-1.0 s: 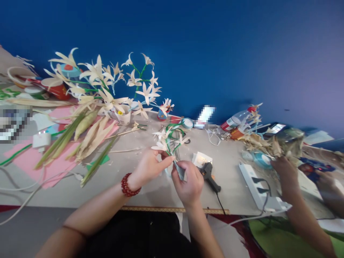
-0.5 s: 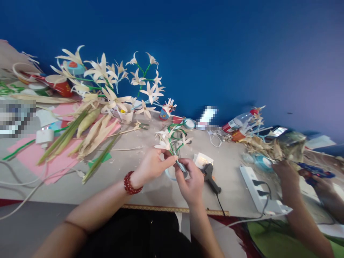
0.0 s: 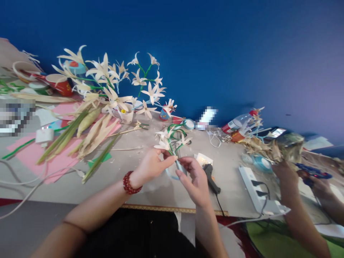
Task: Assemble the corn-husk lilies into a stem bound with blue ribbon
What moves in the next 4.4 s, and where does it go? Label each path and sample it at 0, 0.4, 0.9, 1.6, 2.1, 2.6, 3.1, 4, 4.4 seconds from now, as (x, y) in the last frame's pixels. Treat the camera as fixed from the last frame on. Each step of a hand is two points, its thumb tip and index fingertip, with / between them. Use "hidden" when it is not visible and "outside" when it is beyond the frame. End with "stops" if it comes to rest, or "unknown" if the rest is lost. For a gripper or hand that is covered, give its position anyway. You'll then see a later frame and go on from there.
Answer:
corn-husk lily sprig with green stems: (172, 146) (173, 147) (173, 147) (176, 149) (176, 152) stops
light blue ribbon: (177, 169) (181, 169) (184, 169) (184, 170) (179, 173) stops
left hand: (176, 156)/(170, 162) (176, 158)/(170, 163) (177, 158)/(172, 163) (179, 159)/(175, 163) (179, 160)/(177, 165) (182, 162)/(181, 167) stops
right hand: (178, 170)/(179, 162) (184, 168)/(184, 170) (184, 167)/(184, 168) (185, 168)/(184, 169) (186, 166)/(187, 170) (185, 165)/(187, 166) stops

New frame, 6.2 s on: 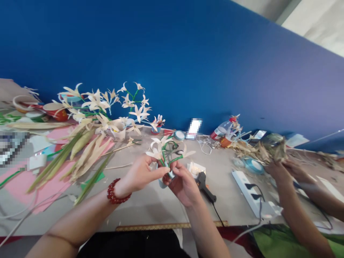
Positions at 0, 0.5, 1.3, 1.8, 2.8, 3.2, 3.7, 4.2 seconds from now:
left hand: (170, 168)/(169, 172) (167, 164)/(164, 169) (167, 164)/(166, 168) (166, 164)/(162, 170) (169, 168)/(167, 170) (167, 163)/(164, 166) stops
right hand: (173, 169)/(174, 171) (170, 166)/(171, 167) (170, 166)/(171, 167) (172, 166)/(172, 168) (170, 170)/(171, 171) (173, 173)/(169, 173) (179, 173)/(170, 167) (175, 172)/(176, 170)

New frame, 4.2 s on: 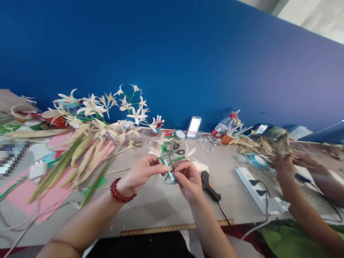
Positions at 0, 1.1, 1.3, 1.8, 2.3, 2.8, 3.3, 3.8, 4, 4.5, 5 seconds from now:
corn-husk lily sprig with green stems: (166, 158) (163, 153) (162, 153) (163, 152) (162, 152) (162, 152) (163, 154) (167, 158) (168, 159) (172, 164) (175, 168)
light blue ribbon: (170, 177) (164, 175) (163, 175) (163, 175) (162, 175) (162, 175) (163, 176) (170, 178) (174, 178) (180, 179) (180, 182)
left hand: (169, 168)/(167, 169) (168, 161)/(166, 168) (167, 160)/(165, 165) (168, 160)/(168, 165) (169, 158)/(172, 163) (168, 159)/(170, 161) (170, 162)/(172, 165) (174, 167)/(175, 166) (175, 169)/(177, 168) (178, 173)/(182, 172) (178, 177)/(178, 176)
right hand: (176, 173)/(177, 172) (172, 172)/(170, 174) (171, 172)/(168, 176) (169, 173)/(169, 179) (169, 174)/(165, 183) (176, 178)/(168, 174) (173, 173)/(166, 175) (181, 177)/(176, 178) (182, 174)/(182, 175) (183, 174)/(187, 176) (181, 177)/(184, 179)

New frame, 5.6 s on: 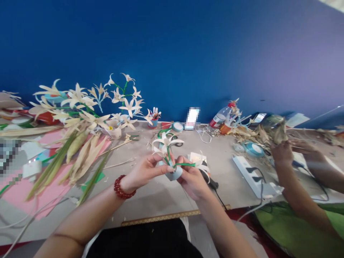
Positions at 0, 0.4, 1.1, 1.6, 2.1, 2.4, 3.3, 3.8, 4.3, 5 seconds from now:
corn-husk lily sprig with green stems: (171, 159) (172, 157) (170, 153) (170, 151) (167, 152) (165, 155) (162, 153) (163, 154) (164, 154) (161, 151)
light blue ribbon: (174, 173) (173, 173) (172, 170) (174, 166) (171, 165) (174, 165) (174, 171) (174, 169) (174, 166) (172, 166)
left hand: (173, 168)/(173, 169) (171, 168)/(169, 170) (171, 163)/(171, 162) (173, 161)/(169, 160) (169, 158)/(167, 159) (170, 159)/(169, 160) (170, 161)/(171, 163) (173, 161)/(172, 161) (173, 161)/(169, 160) (169, 159)/(167, 157)
right hand: (176, 167)/(180, 170) (173, 167)/(175, 170) (175, 163)/(176, 167) (175, 160)/(180, 164) (174, 164)/(175, 162) (177, 165)/(176, 163) (176, 162)/(178, 166) (176, 160)/(179, 164) stops

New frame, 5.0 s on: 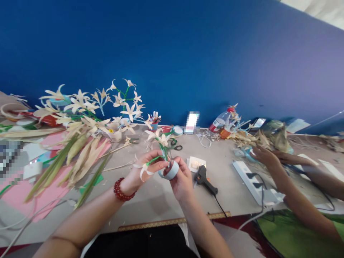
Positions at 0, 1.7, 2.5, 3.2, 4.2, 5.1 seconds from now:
corn-husk lily sprig with green stems: (160, 154) (110, 148) (128, 159) (140, 167) (145, 164) (141, 160)
light blue ribbon: (170, 170) (174, 156) (165, 155) (159, 179) (156, 184) (159, 177)
left hand: (167, 163)/(165, 161) (131, 149)/(132, 149) (144, 167)/(144, 164) (149, 179)/(149, 177) (150, 175)/(153, 169) (146, 174)/(147, 174)
right hand: (172, 163)/(175, 168) (196, 164)/(194, 154) (199, 129)/(199, 128) (151, 180)/(157, 181) (152, 178)/(155, 179) (153, 177)/(150, 176)

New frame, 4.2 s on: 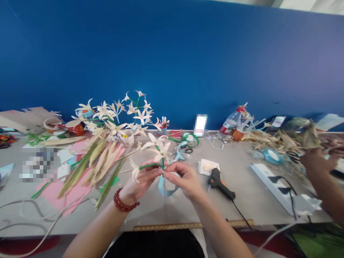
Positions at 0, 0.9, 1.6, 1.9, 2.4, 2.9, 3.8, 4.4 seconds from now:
corn-husk lily sprig with green stems: (157, 161) (153, 157) (159, 154) (162, 154) (158, 161) (157, 158) (158, 156) (162, 154)
light blue ribbon: (168, 179) (170, 172) (169, 174) (169, 176) (171, 182) (167, 180) (169, 184) (167, 185)
left hand: (162, 170)/(164, 165) (158, 169)/(159, 170) (162, 166)/(159, 166) (161, 164)/(160, 166) (161, 167)/(160, 169) (161, 166)/(159, 159) (162, 167)/(162, 170) (161, 166)/(163, 171)

